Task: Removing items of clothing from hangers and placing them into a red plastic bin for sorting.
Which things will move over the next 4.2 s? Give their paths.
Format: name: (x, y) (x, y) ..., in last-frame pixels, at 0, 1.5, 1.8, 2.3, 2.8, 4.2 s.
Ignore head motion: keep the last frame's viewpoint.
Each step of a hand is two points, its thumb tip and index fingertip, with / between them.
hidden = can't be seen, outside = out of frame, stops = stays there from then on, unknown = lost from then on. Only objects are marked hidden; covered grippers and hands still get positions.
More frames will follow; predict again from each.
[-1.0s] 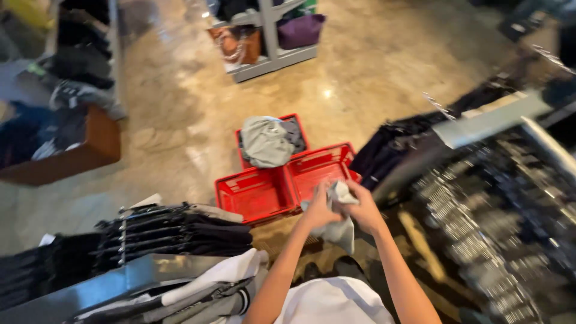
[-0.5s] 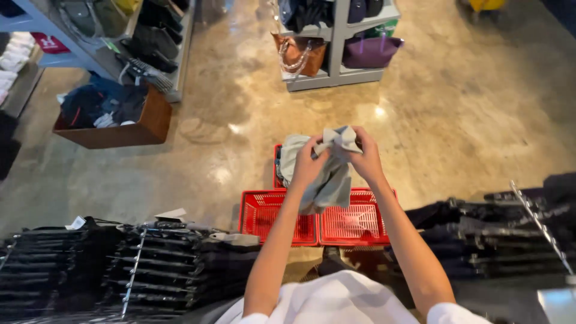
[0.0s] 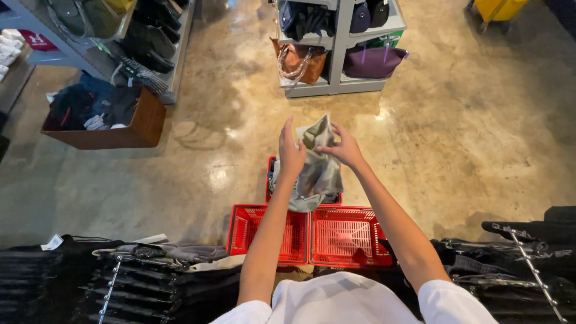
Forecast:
light gray-green shirt: (313, 167) (340, 198) stops
left hand: (301, 142)/(290, 117) outside outside outside outside outside
right hand: (319, 148)/(333, 123) outside outside outside outside outside

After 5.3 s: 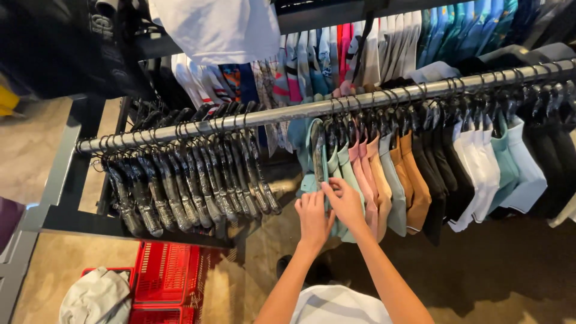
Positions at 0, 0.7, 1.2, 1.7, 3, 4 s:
teal polo shirt: (309, 176) (307, 181) (307, 191) (313, 219) (71, 272) outside
black plastic hanger: (318, 146) (314, 152) (313, 155) (338, 143) hidden hidden
left hand: (332, 209)/(324, 190) (319, 223)/(320, 210) (314, 237)/(312, 223) (316, 230)/(284, 198) (20, 306)/outside outside
right hand: (325, 185)/(329, 180) (321, 206)/(319, 198) (315, 207)/(313, 195) (314, 220)/(307, 212) outside (27, 307)/(36, 288)

